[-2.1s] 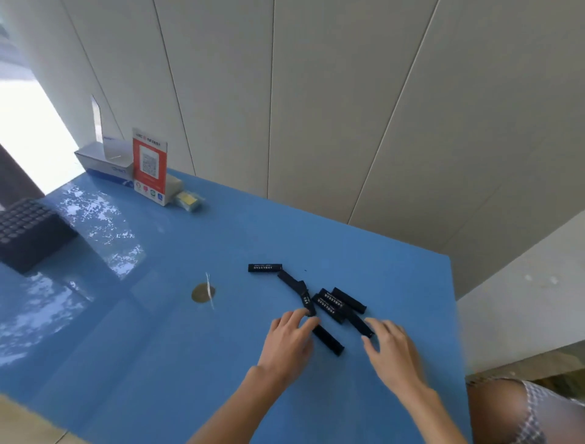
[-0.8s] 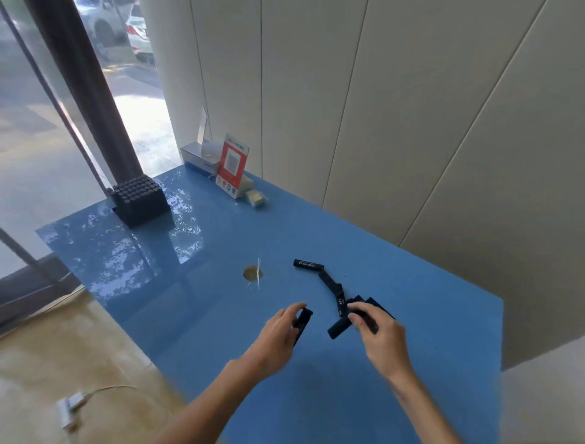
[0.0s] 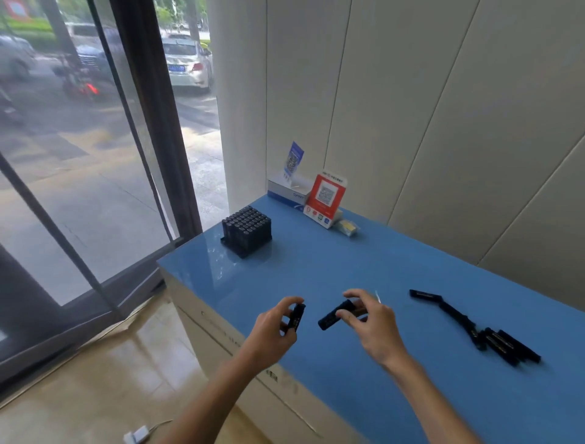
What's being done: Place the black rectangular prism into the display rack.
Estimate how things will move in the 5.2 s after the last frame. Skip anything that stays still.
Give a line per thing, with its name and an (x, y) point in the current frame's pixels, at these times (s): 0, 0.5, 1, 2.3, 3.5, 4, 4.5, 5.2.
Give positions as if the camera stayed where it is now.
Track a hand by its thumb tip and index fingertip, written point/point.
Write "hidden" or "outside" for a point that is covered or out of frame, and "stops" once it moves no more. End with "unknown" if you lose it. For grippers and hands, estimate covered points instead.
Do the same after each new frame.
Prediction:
black rectangular lighter: (295, 318) (243, 273) (227, 230) (229, 227) hidden hidden hidden hidden
black rectangular lighter: (336, 315) (280, 269) (255, 235) (238, 233) hidden hidden hidden hidden
left hand: (291, 329)/(306, 301) (245, 279)/(251, 259) (228, 235)/(231, 218) (231, 231)/(233, 222) (235, 243)/(243, 227) (280, 306)/(288, 288) (361, 343)/(370, 325) (428, 300)/(431, 287)
right hand: (338, 312)/(341, 298) (283, 265)/(282, 255) (258, 232)/(256, 225) (238, 244)/(237, 229) (260, 256)/(269, 245) (333, 320)/(348, 308) (441, 380)/(453, 366) (503, 339)/(503, 330)

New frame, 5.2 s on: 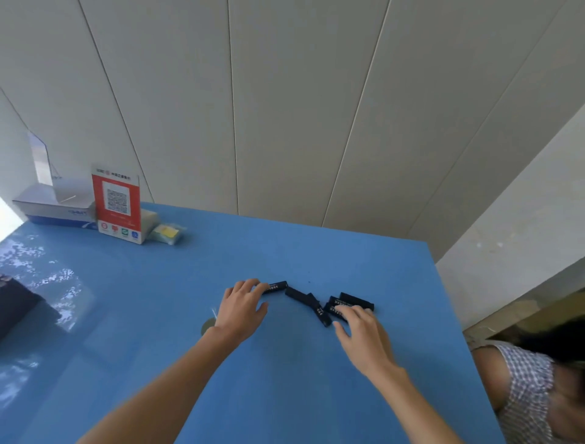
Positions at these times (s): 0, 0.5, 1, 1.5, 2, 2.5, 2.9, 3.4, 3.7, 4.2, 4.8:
black rectangular lighter: (272, 287) (270, 301) (269, 320) (258, 363) (164, 411) outside outside outside outside outside outside
black rectangular lighter: (300, 297) (300, 297) (300, 300) (302, 338) (222, 391) (62, 432) outside outside outside outside outside
left hand: (266, 301)/(267, 282) (257, 319)/(269, 306) (264, 332)/(269, 312) (265, 380)/(262, 343) (170, 435)/(162, 389) outside outside outside outside outside outside
right hand: (336, 319)/(336, 304) (317, 303)/(316, 293) (313, 301)/(309, 291) (312, 329)/(307, 320) (224, 391)/(217, 375) (42, 438)/(46, 427) outside outside outside outside outside

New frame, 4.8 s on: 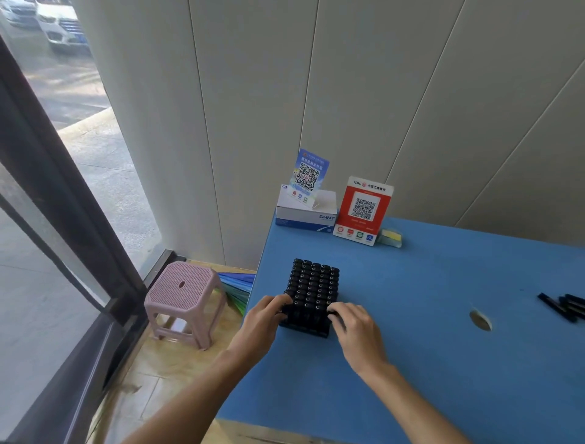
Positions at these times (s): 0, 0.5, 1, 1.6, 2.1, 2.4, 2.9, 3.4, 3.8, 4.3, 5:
black rectangular lighter: (557, 308) (557, 308) (557, 308) (557, 308) (557, 308) (557, 308) (557, 308) (557, 308) (557, 308) (564, 322) (562, 345)
black rectangular lighter: (582, 313) (582, 313) (582, 313) (582, 313) (582, 313) (582, 313) (582, 313) (582, 313) (582, 313) outside outside
left hand: (278, 315)/(292, 301) (282, 313)/(293, 300) (283, 313)/(294, 300) (302, 310)/(298, 287) (400, 330)/(388, 307) (491, 378)/(467, 352) (562, 371)/(542, 347) (580, 325)/(569, 307) (584, 336)/(580, 313) (578, 358)/outside outside
right hand: (331, 321)/(331, 314) (332, 317)/(331, 312) (331, 316)/(330, 311) (333, 315)/(336, 298) (442, 337)/(447, 312) (561, 392)/(559, 364) outside outside outside outside outside

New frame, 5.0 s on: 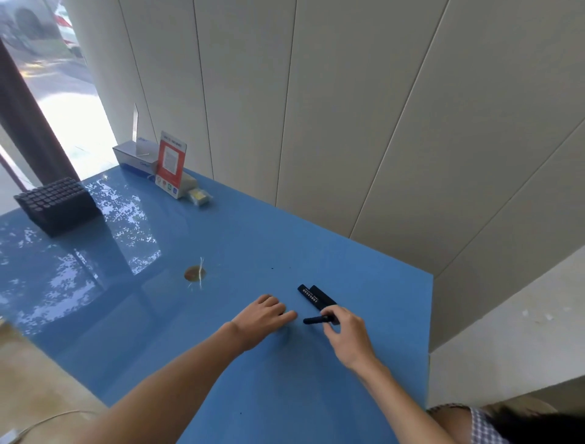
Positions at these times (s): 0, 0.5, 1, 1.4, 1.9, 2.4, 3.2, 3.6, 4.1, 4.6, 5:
black rectangular lighter: (238, 310) (203, 317) (50, 318) outside (6, 235) (17, 210) (27, 206) (28, 205) (29, 204) (23, 204) (31, 209)
black rectangular lighter: (320, 320) (235, 296) (88, 280) (33, 253) (41, 216) (41, 212) (31, 208) (31, 207) (30, 205) (29, 208) (26, 209)
left hand: (265, 324)/(288, 318) (207, 307)/(209, 297) (51, 305)/(57, 290) outside (0, 226)/(2, 215) (9, 207)/(8, 196) (12, 200)/(17, 194) (7, 197)/(20, 198) (10, 194)/(22, 196) (4, 193)/(16, 198) (17, 203)/(15, 200)
right hand: (324, 323)/(320, 316) (234, 293)/(235, 278) (79, 276)/(80, 264) (22, 248)/(17, 237) (31, 215)/(28, 205) (31, 212)/(31, 201) (25, 210)/(21, 200) (27, 209)/(23, 199) (25, 206)/(22, 199) (25, 211)/(22, 203) (22, 211)/(17, 203)

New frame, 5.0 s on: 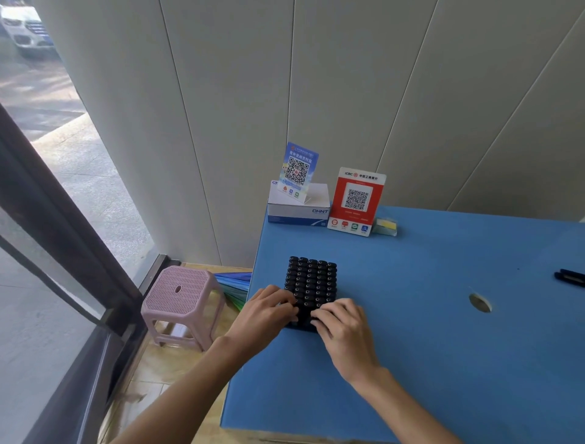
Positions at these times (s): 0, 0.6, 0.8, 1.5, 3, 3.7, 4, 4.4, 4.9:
black rectangular lighter: (569, 279) (569, 279) (569, 279) (569, 279) (569, 279) (574, 284) (575, 285) (562, 297) (510, 341)
black rectangular lighter: (573, 274) (573, 274) (573, 274) (573, 274) (573, 274) (582, 273) outside outside (570, 323)
left hand: (295, 315)/(293, 313) (291, 317)/(294, 306) (290, 317)/(295, 307) (336, 308)/(332, 295) (561, 292)/(549, 279) (575, 295)/(579, 285) (570, 293)/(575, 282) (567, 305)/(560, 285) (516, 357)/(514, 327)
right hand: (315, 322)/(314, 315) (308, 316)/(307, 312) (308, 316)/(307, 313) (369, 321)/(374, 300) outside outside/(584, 275) outside outside (567, 321)/(574, 322)

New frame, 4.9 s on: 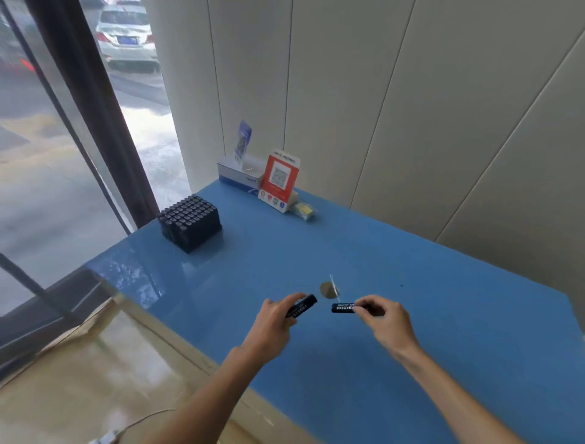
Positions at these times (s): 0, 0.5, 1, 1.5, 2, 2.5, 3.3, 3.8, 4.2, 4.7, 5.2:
black rectangular lighter: (301, 307) (214, 284) (175, 240) (169, 226) (171, 225) (174, 228) hidden hidden hidden hidden hidden
black rectangular lighter: (351, 308) (259, 276) (210, 239) (186, 234) (179, 231) (177, 230) hidden hidden hidden hidden hidden
black lighter display rack: (190, 222) (190, 222) (190, 222) (190, 222) (190, 222) (190, 222) (190, 222) (193, 221) (211, 209) (226, 194) (225, 190)
left hand: (289, 314)/(303, 293) (217, 298)/(223, 261) (176, 241)/(184, 219) (169, 231)/(171, 215) (169, 228)/(171, 214) (169, 224)/(176, 222) (165, 224)/(176, 207) (173, 232)/(176, 197) (191, 218)/(197, 189) (210, 203)/(215, 175) (208, 200)/(211, 169)
right hand: (355, 310)/(355, 310) (265, 276)/(268, 267) (215, 240)/(214, 231) (190, 240)/(191, 232) (181, 236)/(184, 229) (180, 239)/(181, 229) (173, 230)/(195, 214) (172, 236)/(199, 208) (194, 223)/(219, 195) (212, 207)/(234, 181) (214, 204)/(234, 176)

